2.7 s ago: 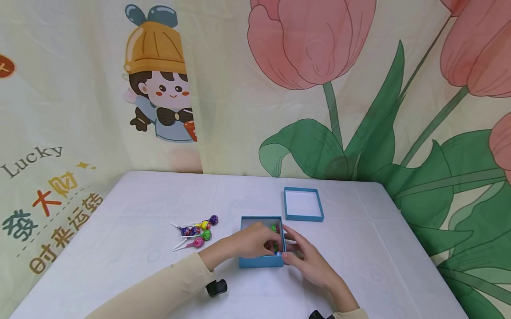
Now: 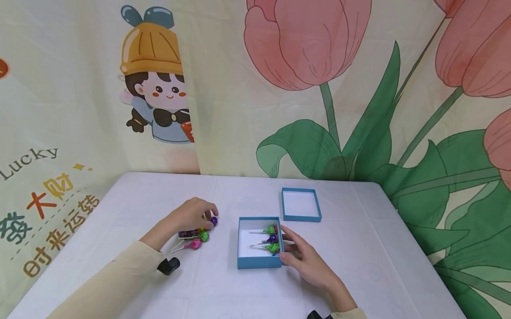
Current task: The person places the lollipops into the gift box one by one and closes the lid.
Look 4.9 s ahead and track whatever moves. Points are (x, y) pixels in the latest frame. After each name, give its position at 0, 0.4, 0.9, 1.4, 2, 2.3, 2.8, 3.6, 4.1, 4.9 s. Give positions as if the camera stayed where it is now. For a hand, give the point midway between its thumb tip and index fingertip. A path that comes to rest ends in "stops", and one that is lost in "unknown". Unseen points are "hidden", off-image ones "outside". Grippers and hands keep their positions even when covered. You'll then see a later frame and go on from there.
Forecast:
purple lollipop: (213, 222) (213, 220) (222, 215) (239, 214) (262, 220) (265, 225) (264, 230) (266, 235) stops
left hand: (205, 220) (206, 220) (213, 215) (229, 216) (252, 220) (255, 225) (254, 230) (254, 234) (254, 233) (235, 215)

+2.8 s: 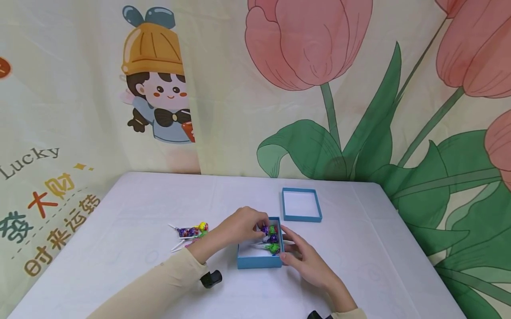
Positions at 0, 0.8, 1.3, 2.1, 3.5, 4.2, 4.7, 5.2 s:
yellow lollipop: (203, 227) (203, 227) (203, 227) (203, 227) (203, 227) (203, 225) (204, 224) (214, 218)
left hand: (254, 230) (255, 234) (254, 233) (236, 215) (191, 218) (192, 224) (194, 223) (204, 219)

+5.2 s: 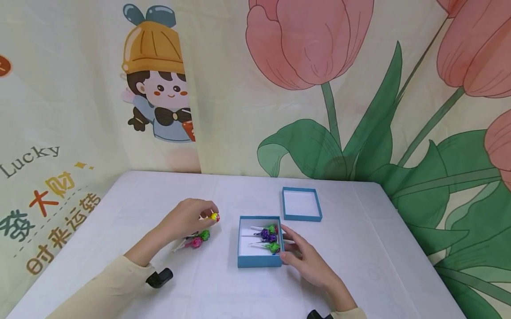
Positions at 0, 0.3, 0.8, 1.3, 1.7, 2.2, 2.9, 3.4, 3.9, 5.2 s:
yellow lollipop: (215, 217) (227, 216) (248, 218) (265, 225) (268, 230) (266, 237) (265, 242) stops
left hand: (205, 218) (216, 217) (238, 219) (255, 226) (257, 230) (255, 236) (255, 241) (255, 242) (253, 235) (183, 220)

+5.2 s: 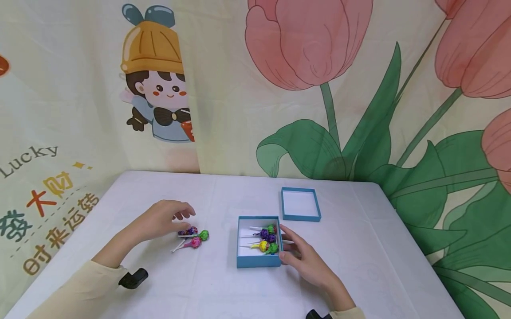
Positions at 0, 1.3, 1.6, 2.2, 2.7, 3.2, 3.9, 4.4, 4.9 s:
purple lollipop: (182, 233) (183, 230) (183, 231) (193, 218) (225, 221) (260, 231) (266, 248) stops
left hand: (181, 220) (173, 230) (173, 229) (182, 220) (215, 222) (248, 232) (254, 248) stops

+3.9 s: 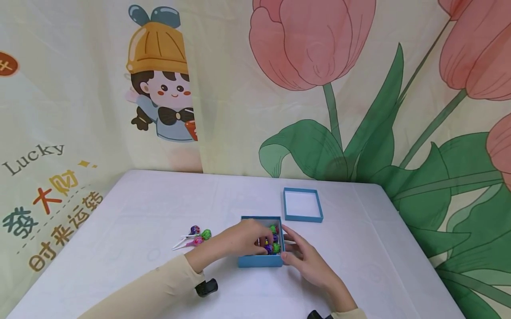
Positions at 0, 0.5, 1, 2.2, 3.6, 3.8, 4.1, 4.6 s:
purple and red lollipop: (195, 230) (195, 230) (195, 230) (195, 230) (195, 229) (196, 228) (197, 227) (205, 219)
left hand: (257, 247) (255, 250) (254, 249) (207, 216) (185, 227) (185, 226) (186, 224) (194, 218)

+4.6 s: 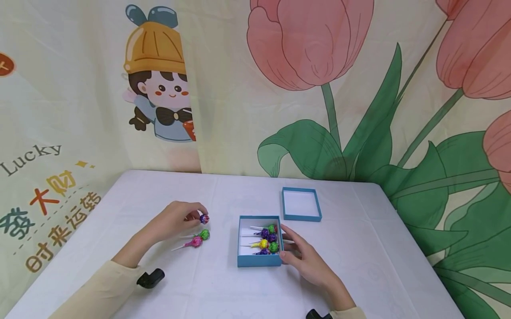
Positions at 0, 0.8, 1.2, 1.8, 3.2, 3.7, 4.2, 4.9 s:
purple and red lollipop: (204, 219) (241, 216) (256, 220) (266, 228) (264, 234) stops
left hand: (192, 218) (229, 216) (244, 219) (254, 227) (252, 232) (239, 217) (214, 215) (197, 223)

